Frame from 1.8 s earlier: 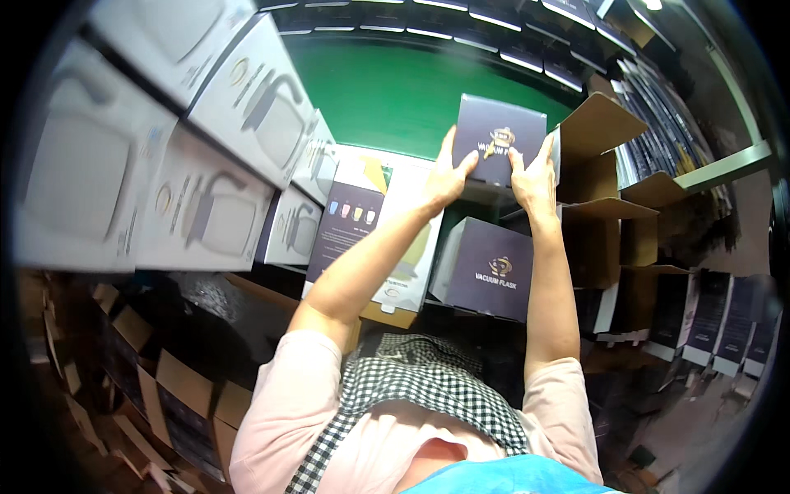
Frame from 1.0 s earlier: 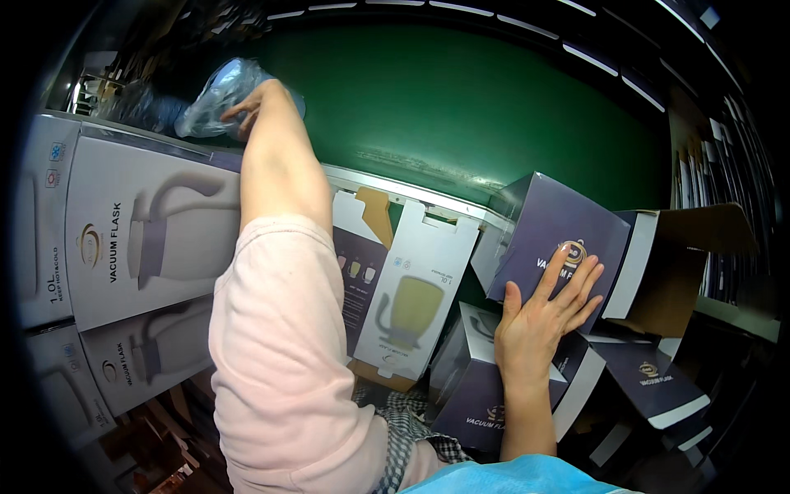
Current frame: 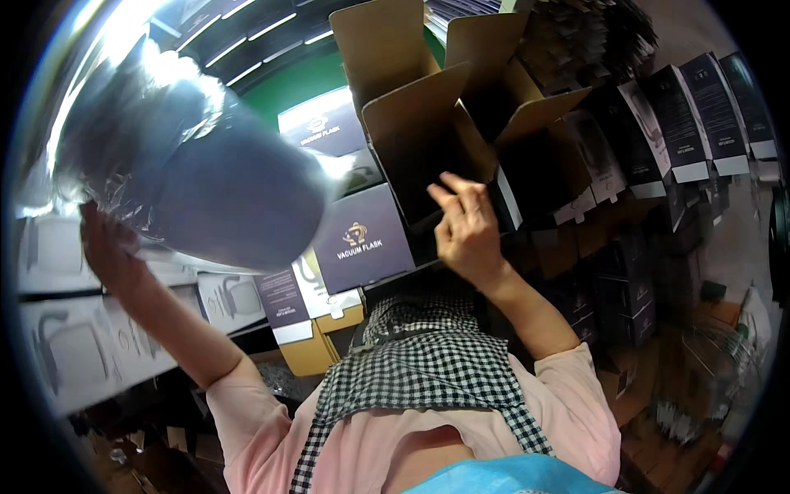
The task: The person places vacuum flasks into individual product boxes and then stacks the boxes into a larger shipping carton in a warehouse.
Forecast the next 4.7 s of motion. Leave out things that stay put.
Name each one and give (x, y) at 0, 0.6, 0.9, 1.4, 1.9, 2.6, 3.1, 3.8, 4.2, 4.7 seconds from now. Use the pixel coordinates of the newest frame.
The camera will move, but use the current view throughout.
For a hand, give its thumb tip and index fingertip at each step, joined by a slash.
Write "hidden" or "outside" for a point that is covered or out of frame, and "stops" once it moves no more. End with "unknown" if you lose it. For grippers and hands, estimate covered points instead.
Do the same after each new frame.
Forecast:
purple vacuum flask box: (432, 167) (432, 167) (432, 167) (432, 167) (453, 193) (442, 191) (442, 159) (460, 200) (400, 318) (278, 314)
blue vacuum flask in plastic bag: (204, 173) (454, 142) (454, 146) (473, 153) (434, 165) (434, 165) (434, 165) (419, 256) (406, 325) (260, 312)
left hand: (102, 194)/(107, 182) (401, 136)/(399, 119) (410, 133)/(396, 108) (415, 131)/(421, 117) (366, 163)/(361, 138) (343, 173)/(309, 171) (416, 157)/(404, 151) (457, 258)/(461, 253) (341, 363)/(349, 354) (242, 319)/(245, 315)
right hand: (440, 216)/(432, 192) (455, 222)/(449, 214) (458, 215)/(453, 209) (403, 214)/(406, 190) (422, 230)/(422, 211) (434, 200)/(437, 171) (438, 182)/(436, 180) (522, 182)/(535, 152) (440, 287)/(457, 219) (271, 298)/(247, 269)

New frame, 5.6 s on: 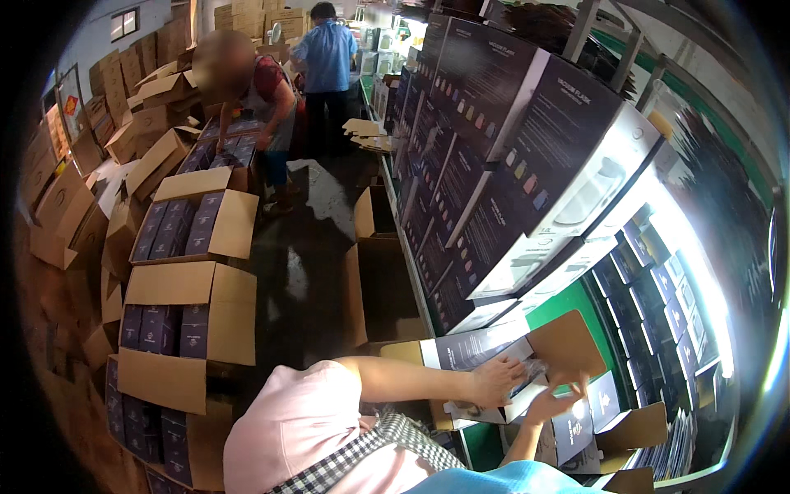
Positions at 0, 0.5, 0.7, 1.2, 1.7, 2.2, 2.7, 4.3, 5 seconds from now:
purple vacuum flask box: (518, 389) (502, 378) (504, 381) (494, 378) (491, 374) (503, 374) (505, 385) (503, 377) (505, 461)
left hand: (507, 402)/(519, 373) (488, 371)/(503, 351) (490, 385)/(502, 360) (474, 385)/(489, 361) (469, 390)/(484, 355) (488, 370)/(492, 350) (494, 374)/(497, 348) (488, 369)/(492, 348) (491, 466)/(509, 432)
right hand: (564, 376)/(578, 375) (498, 418)/(524, 387) (491, 418)/(522, 388) (482, 412)/(516, 383) (470, 408)/(514, 379) (489, 408)/(497, 399) (490, 402)/(496, 398) (482, 401)/(488, 394) (502, 486)/(530, 488)

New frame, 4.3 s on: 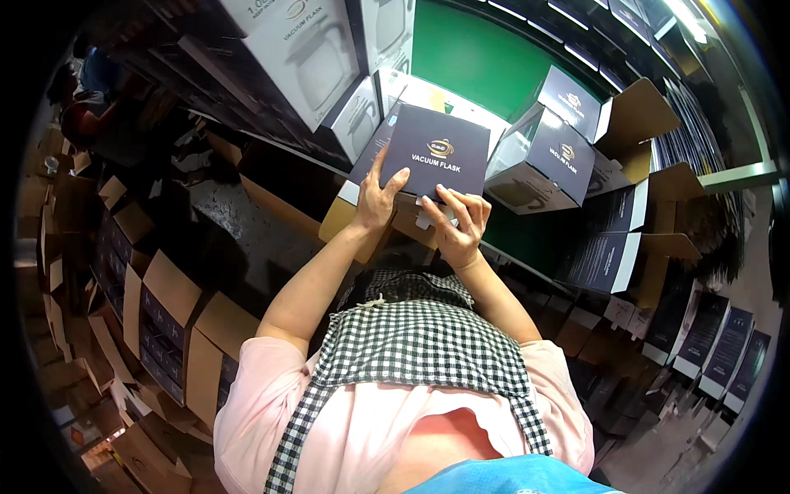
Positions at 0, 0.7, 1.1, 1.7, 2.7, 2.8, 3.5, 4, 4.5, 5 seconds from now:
purple vacuum flask box: (569, 103) (569, 103) (569, 103) (566, 109) (299, 337) (297, 352) (333, 454) outside hidden (734, 338)
purple vacuum flask box: (546, 161) (546, 161) (546, 161) (541, 183) (436, 327) (434, 329) (421, 358) (438, 413) (634, 433) (675, 396)
purple vacuum flask box: (436, 158) (521, 242) (522, 228) (516, 274) (524, 297) (525, 292) (491, 263) (468, 249) (527, 350) (600, 474)
left hand: (405, 171)/(393, 144) (505, 271)/(494, 214) (504, 133)/(490, 138) (547, 67)/(550, 78) (250, 420)/(258, 400) (252, 433)/(260, 414) outside/(311, 481) outside unknown
right hand: (433, 208)/(429, 197) (537, 280)/(571, 258) (565, 292)/(548, 279) (516, 278)/(503, 262) (437, 277)/(424, 286) (426, 282)/(415, 292) (353, 374)/(364, 378) (364, 381)/(386, 379) (555, 483)/(564, 447) outside/(630, 489)

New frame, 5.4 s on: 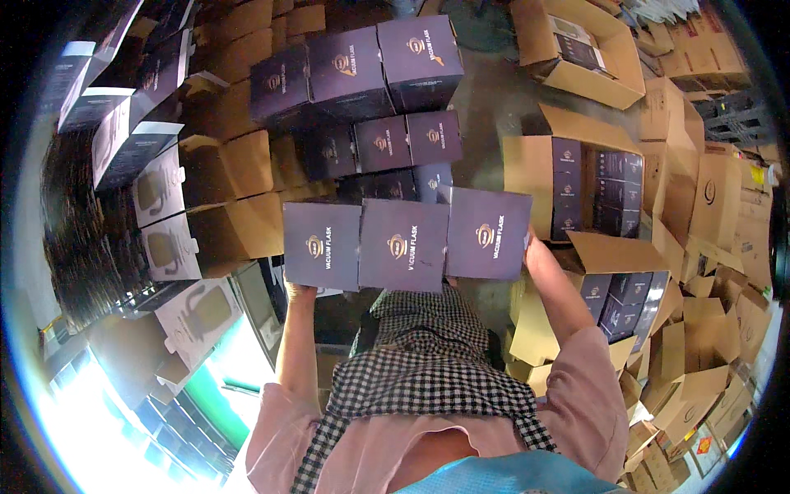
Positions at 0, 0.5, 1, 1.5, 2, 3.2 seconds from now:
purple vacuum flask box: (322, 246) (286, 158) (281, 162) (281, 162) hidden hidden
purple vacuum flask box: (402, 245) (354, 145) (340, 147) (340, 147) hidden hidden
purple vacuum flask box: (488, 233) (430, 124) (408, 129) (440, 183) hidden hidden
left hand: (294, 248)/(301, 235) (256, 193)/(268, 182) (324, 182)/(350, 177) (404, 226)/(403, 231) (519, 327)/(513, 322) unknown
right hand: (516, 186)/(493, 193) (465, 107)/(448, 120) (456, 126)/(440, 128) (491, 282)/(484, 287) (497, 422)/(490, 417) unknown

